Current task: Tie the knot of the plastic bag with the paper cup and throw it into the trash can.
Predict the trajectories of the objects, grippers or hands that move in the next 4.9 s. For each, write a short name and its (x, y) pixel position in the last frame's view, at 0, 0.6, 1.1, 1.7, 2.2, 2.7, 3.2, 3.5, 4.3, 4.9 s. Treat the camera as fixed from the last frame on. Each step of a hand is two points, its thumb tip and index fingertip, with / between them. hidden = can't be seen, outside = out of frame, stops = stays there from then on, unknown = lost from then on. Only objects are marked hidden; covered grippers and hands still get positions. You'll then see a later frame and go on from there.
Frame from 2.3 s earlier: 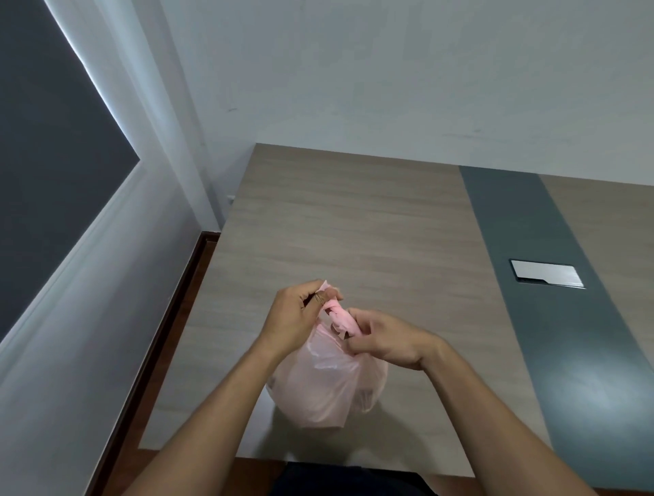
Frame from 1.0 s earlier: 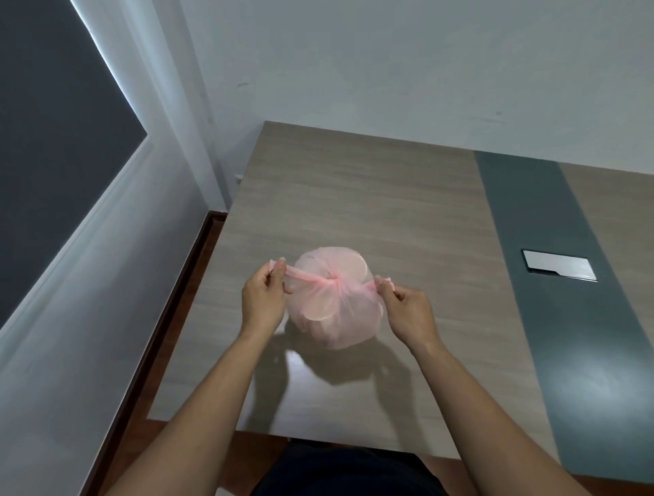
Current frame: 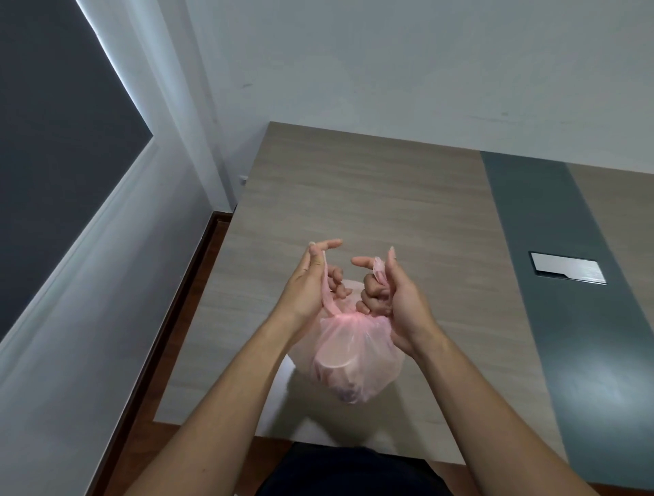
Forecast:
pink plastic bag with paper cups: (348, 353) (348, 359) (349, 361) (344, 381) (349, 368) (349, 357) (354, 371) (352, 355) (345, 369) (341, 359)
left hand: (316, 244)/(342, 245) (339, 289)/(343, 297) (315, 266)/(350, 278) (349, 295)/(350, 304) (335, 290)/(336, 294) (336, 294)/(334, 298) (355, 315)/(358, 313) (356, 317)/(343, 312) (348, 334)/(340, 327) (319, 324)/(309, 334)
right hand: (389, 248)/(350, 263) (367, 279)/(348, 275) (372, 270)/(351, 269) (359, 271)/(335, 285) (351, 288)/(355, 291) (368, 280)/(371, 288) (362, 282)/(368, 289) (359, 283)/(364, 290) (356, 303)/(362, 311) (376, 322)/(381, 323)

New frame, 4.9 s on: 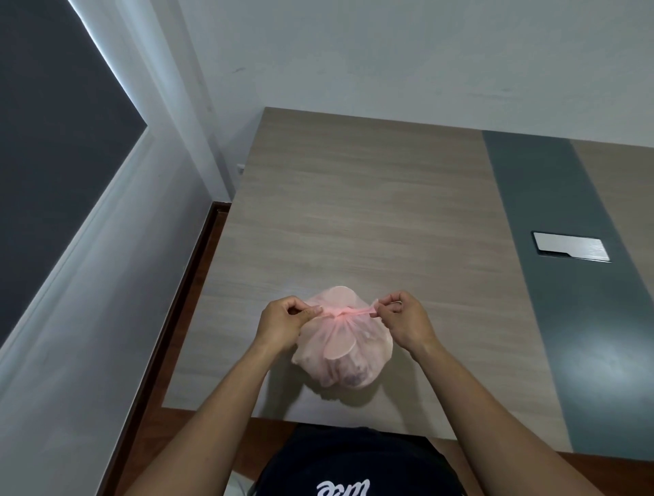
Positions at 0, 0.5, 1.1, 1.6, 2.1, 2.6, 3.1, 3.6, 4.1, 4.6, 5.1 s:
pink plastic bag with paper cups: (342, 343) (337, 332) (339, 343) (350, 368) (318, 429) outside outside outside outside outside outside
left hand: (320, 309)/(310, 319) (327, 316)/(315, 302) (328, 321)/(325, 318) (352, 367)/(352, 363) (325, 452)/(331, 447) outside outside outside outside outside outside
right hand: (376, 306)/(381, 306) (362, 316)/(359, 303) (365, 326)/(363, 310) (370, 353)/(366, 348) (343, 422)/(344, 419) outside outside outside outside outside outside

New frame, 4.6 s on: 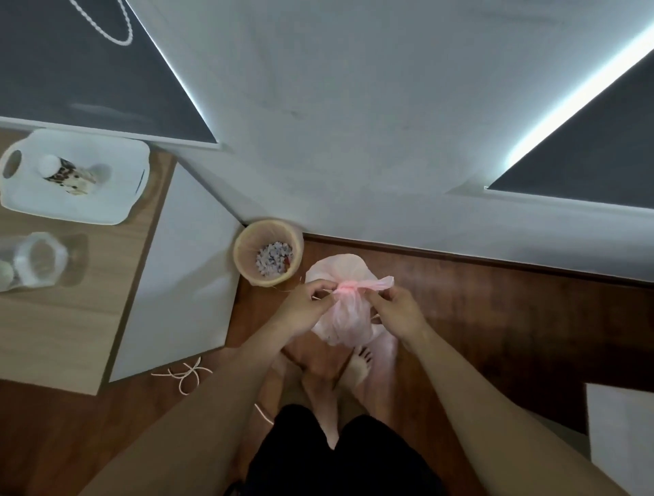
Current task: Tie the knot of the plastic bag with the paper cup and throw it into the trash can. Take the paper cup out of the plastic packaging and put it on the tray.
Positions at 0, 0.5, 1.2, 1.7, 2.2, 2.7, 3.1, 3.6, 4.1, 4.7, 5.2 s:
pink plastic bag with paper cups: (344, 302) (335, 298) (331, 268) (319, 267) stops
left hand: (336, 294)/(339, 287) (328, 290)/(331, 286) (322, 275)/(325, 265) (308, 267)/(314, 263) (243, 251)/(257, 248) (181, 258)/(197, 256) (99, 322)/(112, 318) outside outside outside outside
right hand: (366, 291)/(363, 295) (346, 285)/(344, 289) (336, 267)/(334, 265) (328, 265)/(324, 261) (276, 249)/(267, 249) (224, 254)/(223, 258) (161, 286)/(158, 290) (83, 319)/(81, 322) outside outside outside

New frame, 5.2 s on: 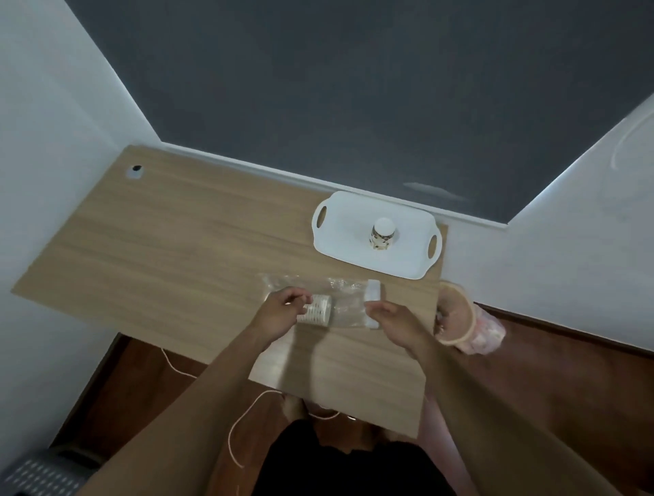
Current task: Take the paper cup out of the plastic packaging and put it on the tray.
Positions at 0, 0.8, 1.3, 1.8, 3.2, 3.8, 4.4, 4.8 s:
clear plastic cup sleeve: (327, 304) (319, 301) (316, 297) (338, 300) (362, 333) (367, 315) (339, 281) (307, 258)
stack of patterned paper cups: (316, 310) (312, 303) (307, 297) (326, 307) (347, 323) (362, 304) (356, 273) (403, 241)
stack of patterned paper cups: hidden hidden hidden (311, 318) hidden hidden (304, 277) (286, 280)
left hand: (301, 300)/(309, 301) (288, 326)/(295, 287) (299, 333)/(293, 273) (308, 326)/(316, 290) (331, 351)/(345, 305) (354, 330)/(362, 292) (325, 288)/(328, 260) (313, 257)/(304, 262)
right hand: (367, 307)/(363, 304) (327, 287)/(327, 281) (311, 272)/(310, 267) (356, 273)/(355, 274) unknown

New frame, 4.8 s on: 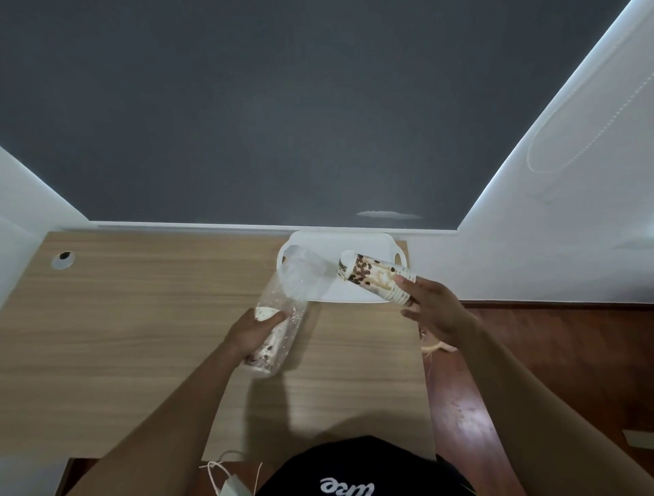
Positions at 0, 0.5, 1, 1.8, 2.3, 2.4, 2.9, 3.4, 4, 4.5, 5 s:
clear plastic cup sleeve: (283, 312) (320, 275) (308, 255) (308, 261) (324, 286) (330, 298) (328, 328) (332, 326) (293, 300) (299, 261) (314, 258)
stack of patterned paper cups: (377, 277) (345, 294) (351, 260) (351, 275) stops
stack of patterned paper cups: (266, 341) (303, 316) (298, 295) (292, 297) (298, 304) (300, 309) (306, 325) (319, 319) (359, 284) (336, 288) (354, 286)
left hand: (291, 313)/(282, 320) (327, 288)/(313, 284) (319, 272)/(300, 274) (313, 301)/(301, 301) (307, 324)/(295, 311) (307, 330)/(297, 309) (317, 347)/(318, 312) (328, 349)/(321, 319) (271, 323)/(273, 334) (309, 279)/(323, 289) (327, 276)/(337, 276)
right hand: (394, 282)/(389, 287) (341, 321)/(360, 281) (334, 276)/(350, 250) (350, 285)/(364, 263) (371, 275)/(368, 279) (379, 287)/(377, 296) (358, 336)/(340, 325) (348, 324)/(350, 330) (368, 286)/(391, 308) (359, 277)/(361, 286) (341, 278)/(348, 278)

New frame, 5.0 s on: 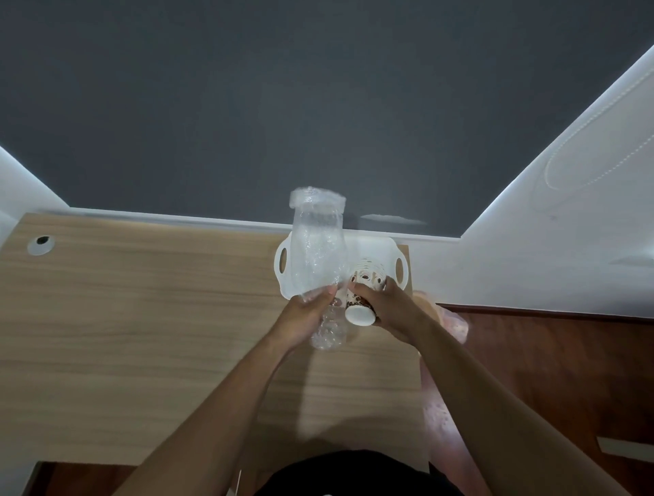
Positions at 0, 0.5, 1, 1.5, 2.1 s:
clear plastic cup sleeve: (320, 264) (301, 271) (305, 275) (358, 269) (481, 297)
stack of patterned paper cups: (363, 297) (365, 271) (363, 270) (367, 270) (373, 271)
left hand: (334, 284)/(343, 284) (304, 298)/(306, 310) (309, 302)/(307, 313) (365, 310)/(349, 263) (458, 305)/(449, 289)
right hand: (348, 287)/(355, 287) (362, 286)/(380, 259) (361, 278)/(379, 245) (368, 265)/(366, 266) (487, 306)/(477, 305)

